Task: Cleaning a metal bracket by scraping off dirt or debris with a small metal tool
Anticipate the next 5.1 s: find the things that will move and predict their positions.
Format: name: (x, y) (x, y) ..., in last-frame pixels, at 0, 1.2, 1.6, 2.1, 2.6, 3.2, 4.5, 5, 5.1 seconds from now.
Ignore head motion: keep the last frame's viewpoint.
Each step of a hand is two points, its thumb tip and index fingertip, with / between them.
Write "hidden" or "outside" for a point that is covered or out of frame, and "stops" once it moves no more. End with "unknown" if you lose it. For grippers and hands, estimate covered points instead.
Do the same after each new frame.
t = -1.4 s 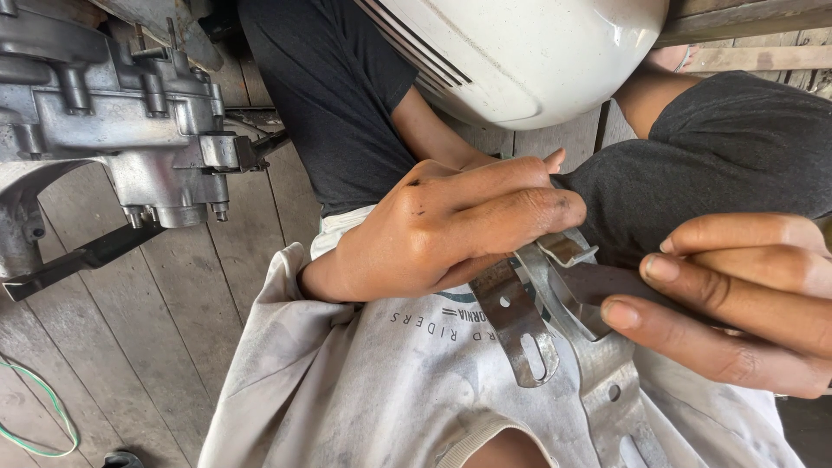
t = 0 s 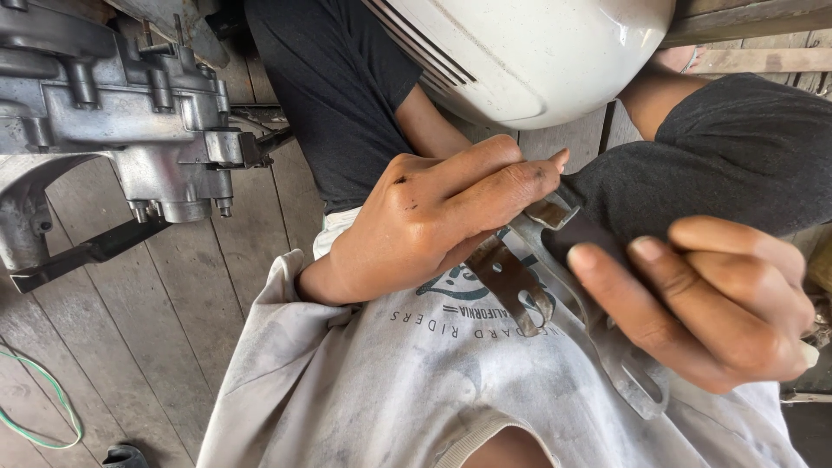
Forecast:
curved slotted metal bracket: (559, 286) (554, 290) (556, 302) (551, 323) (546, 295) (538, 251) (538, 250) (543, 249) (546, 246)
small thin dark scraper piece: (591, 244) (582, 255) (615, 251) (590, 280) (587, 277) (566, 253) (579, 259) (573, 296) (573, 294)
left hand: (522, 201)/(547, 167) (517, 216)/(542, 184) (508, 218)/(541, 181) (515, 239)/(548, 210) (520, 206)/(547, 183) (525, 162)/(538, 160) (530, 157)/(522, 170) (533, 156)/(527, 173) (535, 161)/(527, 172)
right hand: (595, 236)/(585, 268) (595, 252)/(576, 280) (641, 268)/(631, 273) (612, 284)/(606, 310) (629, 302)/(606, 312) (603, 270)/(579, 285) (608, 263)/(585, 288) (592, 303)/(590, 322) (600, 301)/(589, 320)

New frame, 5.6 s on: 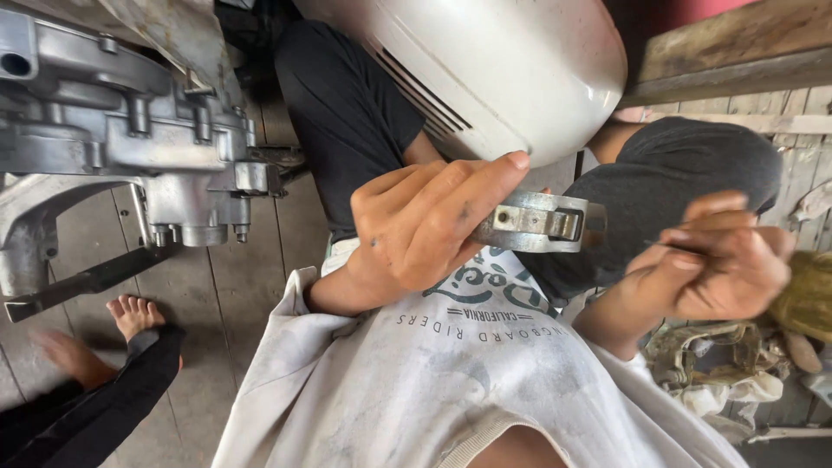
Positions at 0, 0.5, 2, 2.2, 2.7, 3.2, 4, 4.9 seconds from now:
curved slotted metal bracket: (539, 224) (548, 215) (484, 122) (506, 142) (489, 159) (516, 172) (503, 188) (514, 202)
small thin dark scraper piece: (689, 244) (604, 256) (748, 83) (763, 222) (603, 240) (617, 264) (579, 234) (595, 242)
left hand: (527, 197)/(506, 155) (535, 183)/(534, 145) (531, 258)/(509, 26) (597, 333)/outside (599, 334)/(492, 55) (588, 361)/(543, 75) (584, 386)/(520, 122) (630, 374)/(544, 149)
right hand: (688, 247)/(716, 240) (608, 253)/(602, 252) (752, 102)/(755, 73) (767, 205)/outside (610, 259)/(612, 228) (636, 292)/(632, 242) (592, 253)/(593, 208) (633, 248)/(614, 217)

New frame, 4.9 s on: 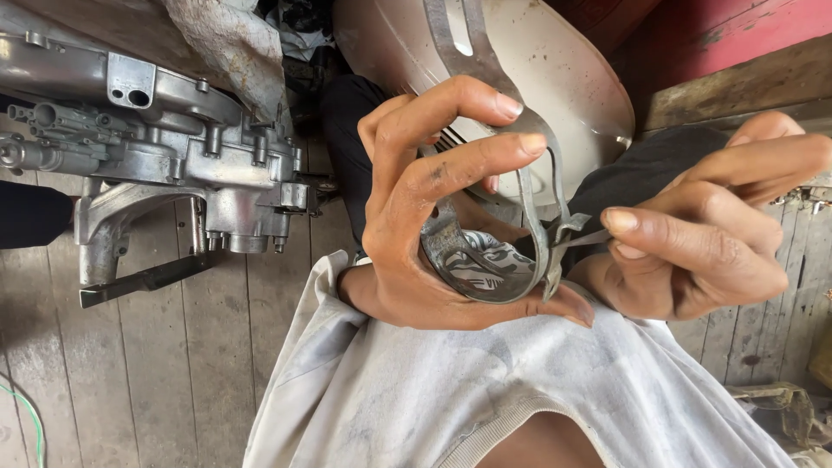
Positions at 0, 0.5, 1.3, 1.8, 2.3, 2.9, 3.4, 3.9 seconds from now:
curved slotted metal bracket: (520, 189) (534, 199) (534, 195) (530, 197) (537, 195) (507, 187) (521, 194) (502, 185)
small thin dark scraper piece: (588, 239) (594, 248) (575, 280) (573, 280) (556, 285) (552, 283) (549, 281) hidden
left hand: (611, 333)/(540, 146) (616, 338)/(553, 157) (602, 353)/(553, 158) (584, 362)/(544, 155) (578, 360)/(551, 153) (557, 348)/(514, 141) (565, 355)/(532, 150) (561, 342)/(508, 140)
right hand: (617, 242)/(603, 220) (634, 256)/(610, 229) (614, 282)/(598, 262) (588, 292)/(575, 273) (601, 285)/(568, 274) (575, 292)/(563, 266) (593, 276)/(562, 266) (571, 271)/(551, 258)

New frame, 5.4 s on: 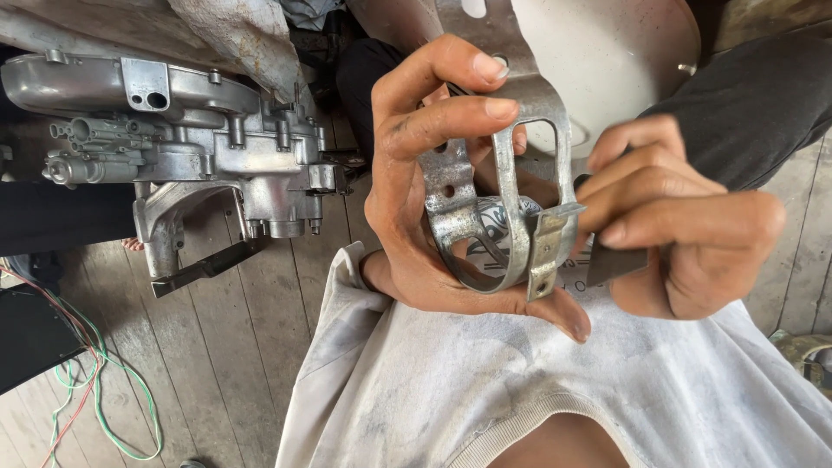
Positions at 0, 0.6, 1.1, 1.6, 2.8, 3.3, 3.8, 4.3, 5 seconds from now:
curved slotted metal bracket: (504, 166) (537, 178) (529, 178) (507, 179) (546, 181) (547, 166) (549, 158) (536, 161) (545, 162)
small thin dark scraper piece: (614, 260) (617, 277) (615, 282) (603, 271) (625, 276) (620, 278) (618, 271) (604, 269) (610, 263)
left hand: (579, 336)/(497, 112) (614, 321)/(532, 136) (627, 322)/(533, 148) (593, 268)/(498, 151) (638, 299)/(542, 144) (640, 303)/(548, 125) (629, 308)/(549, 121) (617, 311)/(540, 122) (618, 255)/(546, 132)
right hand: (588, 230)/(611, 240) (621, 267)/(612, 268) (620, 280)/(617, 289) (613, 284)/(608, 261) (640, 269)/(651, 246) (634, 265)/(626, 274) (632, 275)/(634, 272) (625, 260)/(620, 268) (603, 257)/(602, 251)

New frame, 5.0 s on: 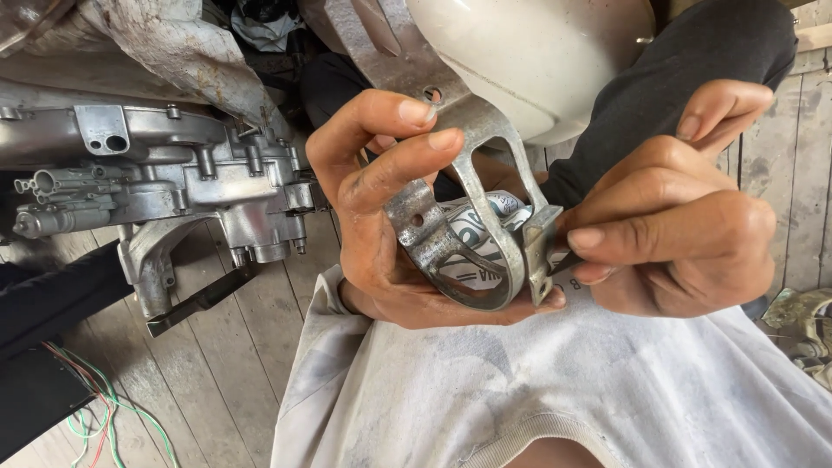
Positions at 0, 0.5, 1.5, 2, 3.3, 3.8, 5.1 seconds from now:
curved slotted metal bracket: (468, 175) (479, 177) (463, 182) (459, 176) (448, 182) (438, 182) (478, 178)
small thin dark scraper piece: (564, 263) (571, 280) (556, 277) (550, 272) (545, 277) hidden (553, 285)
left hand: (563, 257)/(450, 152) (576, 303)/(469, 153) (541, 270)/(446, 148) (538, 287)/(436, 139) (540, 280)/(437, 159) (536, 277)/(430, 154) (531, 301)/(428, 144)
right hand: (558, 257)/(555, 251) (571, 277)/(588, 281) (556, 274)/(575, 271) (557, 276)/(563, 270) (538, 262)/(558, 271) (531, 266)/(547, 278) (541, 271)/(556, 265)

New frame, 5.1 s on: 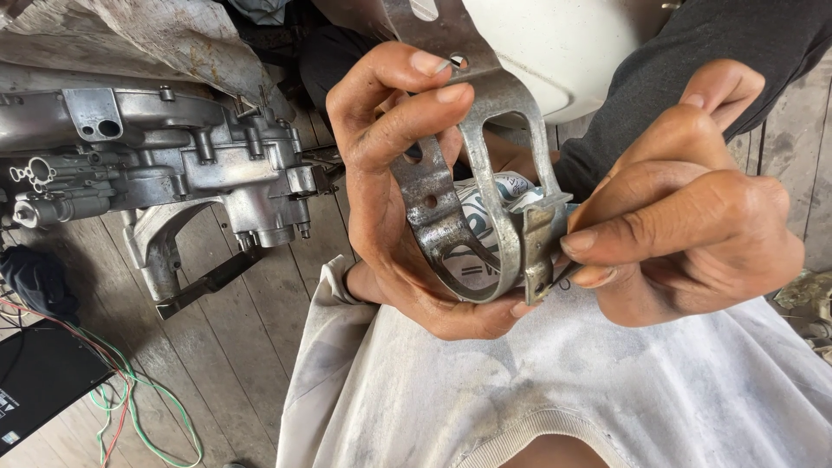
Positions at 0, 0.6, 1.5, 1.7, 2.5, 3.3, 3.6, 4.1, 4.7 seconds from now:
curved slotted metal bracket: (478, 162) (471, 172) (473, 179) (474, 180) (484, 179) (482, 178) (474, 164) stops
small thin dark scraper piece: (562, 274) (571, 251) (588, 216) (581, 237) (580, 237) (575, 226) (559, 237) stops
left hand: (538, 292)/(420, 127) (577, 284)/(458, 142) (587, 284)/(461, 163) (585, 289)/(463, 162) (599, 300)/(478, 157) (593, 300)/(478, 161) (594, 290)/(466, 133) (595, 273)/(464, 138) (598, 290)/(473, 143)
right hand: (549, 259)/(565, 252) (572, 232)/(603, 206) (578, 209)/(605, 195) (582, 242)/(582, 242) (570, 253)/(577, 247) (565, 224)/(597, 211) (562, 233)/(592, 219) (566, 234)/(601, 206) (554, 229)/(579, 213)

